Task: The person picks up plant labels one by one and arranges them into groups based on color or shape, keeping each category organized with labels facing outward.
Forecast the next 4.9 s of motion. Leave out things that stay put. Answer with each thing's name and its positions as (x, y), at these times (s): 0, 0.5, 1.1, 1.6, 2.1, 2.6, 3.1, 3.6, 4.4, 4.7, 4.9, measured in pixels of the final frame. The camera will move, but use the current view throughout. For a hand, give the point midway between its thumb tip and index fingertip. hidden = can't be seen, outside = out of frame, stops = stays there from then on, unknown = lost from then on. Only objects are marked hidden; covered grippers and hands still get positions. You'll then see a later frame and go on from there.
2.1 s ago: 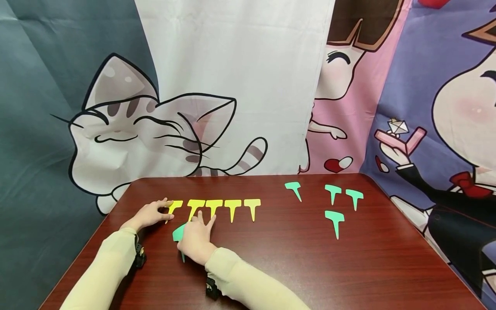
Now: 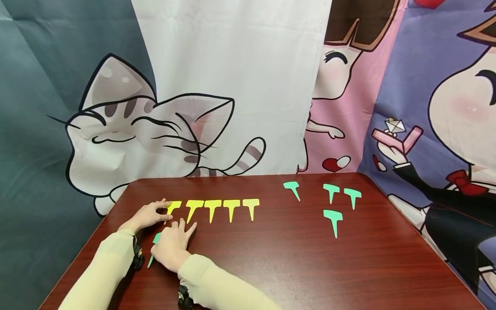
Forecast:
right hand: (155, 248) (156, 248) (166, 237) (187, 228) (210, 218) (233, 209) (254, 207) (269, 205) (299, 206) (310, 206) (316, 207)

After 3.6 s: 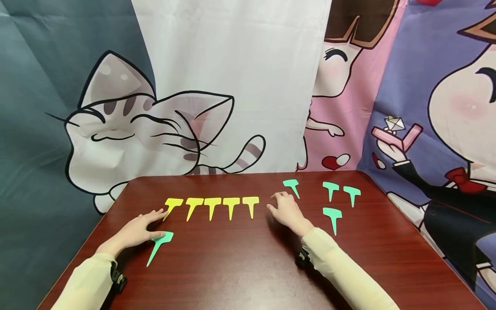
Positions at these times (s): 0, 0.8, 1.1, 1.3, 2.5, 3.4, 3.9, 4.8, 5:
left hand: (164, 224) (165, 232) stops
right hand: (269, 203) (299, 204) (310, 204) (315, 205) (338, 220) stops

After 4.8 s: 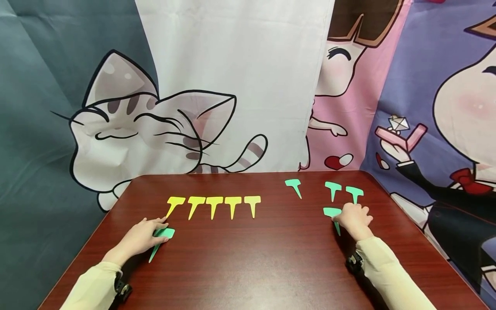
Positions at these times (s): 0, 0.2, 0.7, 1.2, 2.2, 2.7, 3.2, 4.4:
green T-shaped plant label: (333, 214) (333, 214) (333, 213) (333, 213) (330, 210) (325, 207) (313, 205) (282, 206)
right hand: (341, 219) (341, 219) (341, 219) (340, 219) (332, 219) (327, 216) (314, 214) (283, 213)

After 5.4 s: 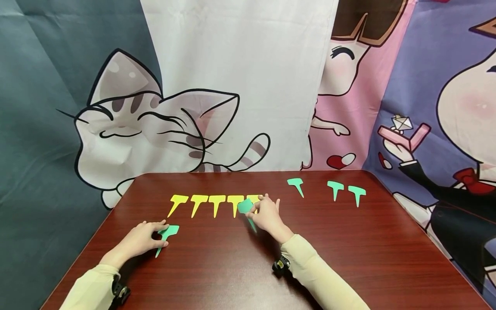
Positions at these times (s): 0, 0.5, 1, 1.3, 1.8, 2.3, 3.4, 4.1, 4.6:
green T-shaped plant label: (246, 209) (227, 216) (215, 221) (209, 224) (202, 227) (195, 230) (188, 231) stops
right hand: (247, 217) (227, 225) (215, 231) (209, 234) (203, 236) (200, 237) (188, 236) (187, 235) (193, 234)

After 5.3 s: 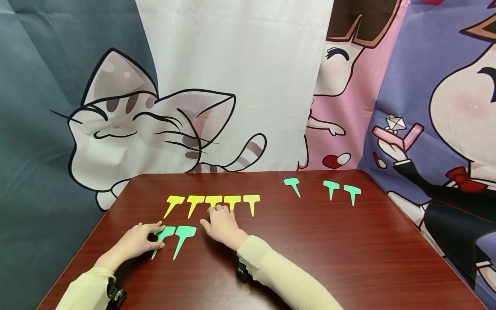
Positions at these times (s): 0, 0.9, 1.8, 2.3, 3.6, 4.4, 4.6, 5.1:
right hand: (204, 218) (235, 203) (270, 191) (285, 187) (298, 191) (302, 191) stops

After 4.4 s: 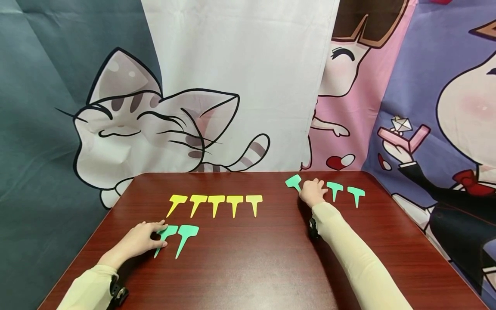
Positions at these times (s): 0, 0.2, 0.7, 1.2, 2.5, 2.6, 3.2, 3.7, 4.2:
green T-shaped plant label: (295, 183) (295, 183) (299, 183) (297, 183) (281, 187) (278, 187) (260, 192) (247, 199) (234, 207)
right hand: (305, 192) (305, 194) (305, 195) (303, 194) (288, 199) (284, 200) (264, 206) (251, 214) (239, 223)

